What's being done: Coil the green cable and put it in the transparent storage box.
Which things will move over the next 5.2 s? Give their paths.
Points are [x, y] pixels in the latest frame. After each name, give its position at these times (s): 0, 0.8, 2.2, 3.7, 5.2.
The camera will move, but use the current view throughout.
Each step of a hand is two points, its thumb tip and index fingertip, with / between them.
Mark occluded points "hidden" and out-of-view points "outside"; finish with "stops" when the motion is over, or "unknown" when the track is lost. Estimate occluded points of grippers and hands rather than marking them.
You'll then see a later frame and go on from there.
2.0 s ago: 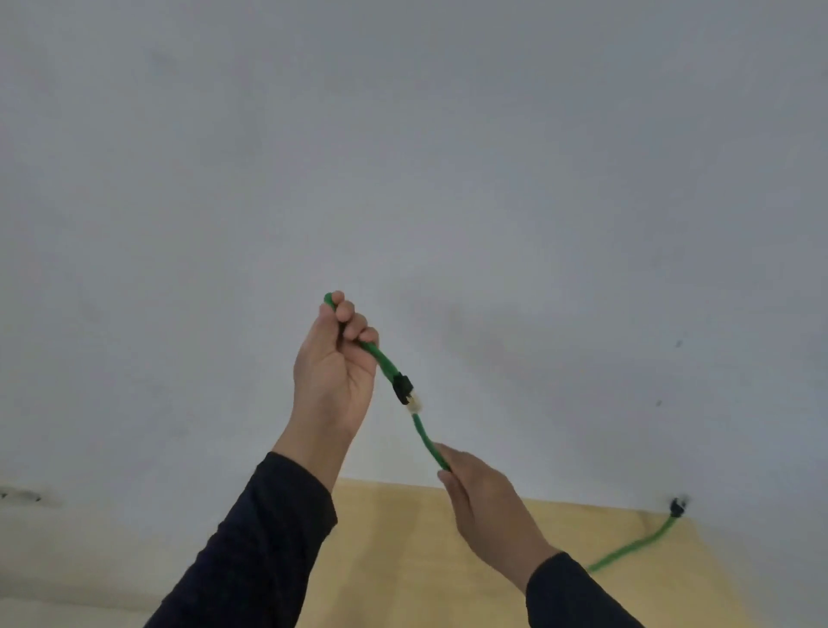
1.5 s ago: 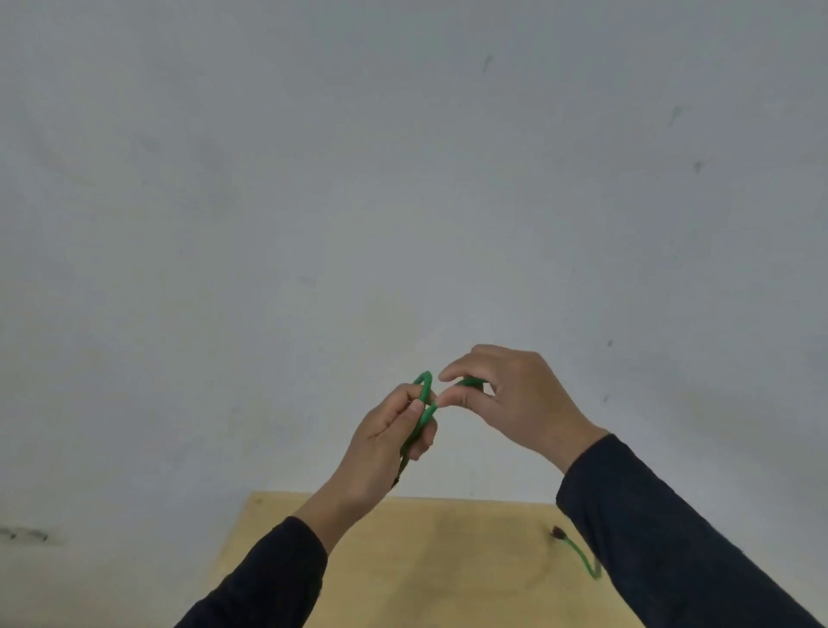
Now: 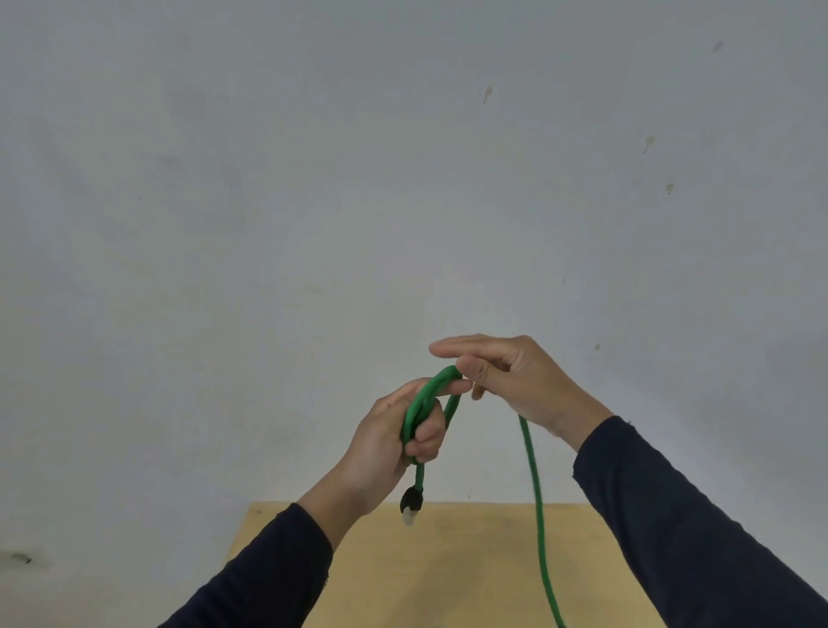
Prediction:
green cable: [432, 401] [418, 371] [430, 407] [408, 385] outside
left hand: [420, 396]/[472, 393] [371, 332]/[414, 342] [408, 378]/[438, 377] [377, 358]/[399, 336] outside
right hand: [453, 359]/[429, 350] [456, 336]/[429, 330] [442, 369]/[421, 369] [435, 367]/[426, 334] outside

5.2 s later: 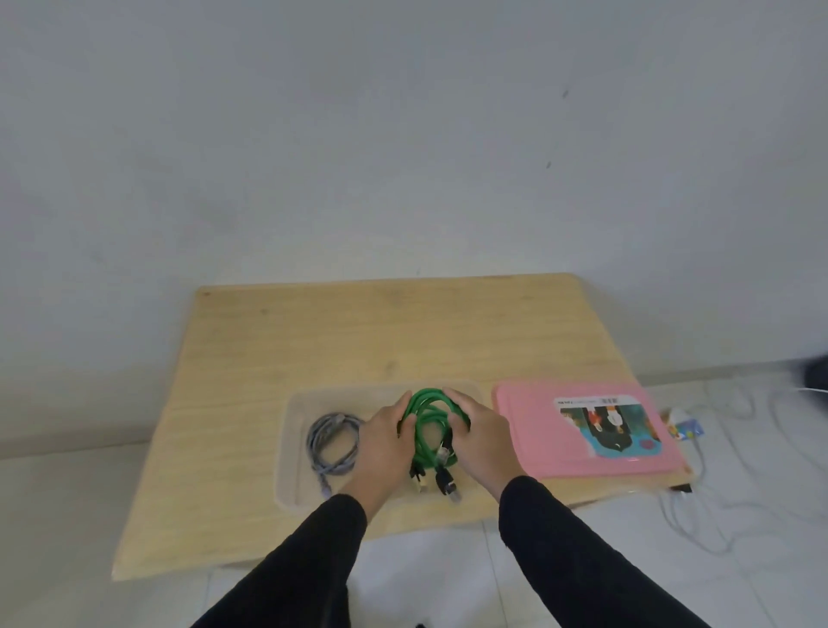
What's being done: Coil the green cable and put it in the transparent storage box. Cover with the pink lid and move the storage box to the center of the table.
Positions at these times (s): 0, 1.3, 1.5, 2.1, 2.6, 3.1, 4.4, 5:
pink lid with picture sticker: [586, 429] [586, 429] [586, 429] [586, 427] [579, 424] [588, 377] [388, 435] [398, 353]
transparent storage box: [382, 444] [382, 444] [382, 444] [382, 444] [382, 444] [382, 444] [392, 488] [402, 401]
left hand: [411, 408]/[409, 381] [421, 439]/[414, 435] [453, 435]/[445, 429] [546, 478]/[533, 449] [535, 440]/[514, 422] [537, 386]/[514, 361] [309, 455]/[290, 422] [322, 362]/[308, 338]
right hand: [454, 408]/[444, 382] [449, 441]/[451, 417] [484, 443]/[485, 416] [659, 453]/[659, 432] [651, 434]/[651, 412] [663, 388]/[665, 362] [466, 442]/[476, 409] [472, 358]/[480, 331]

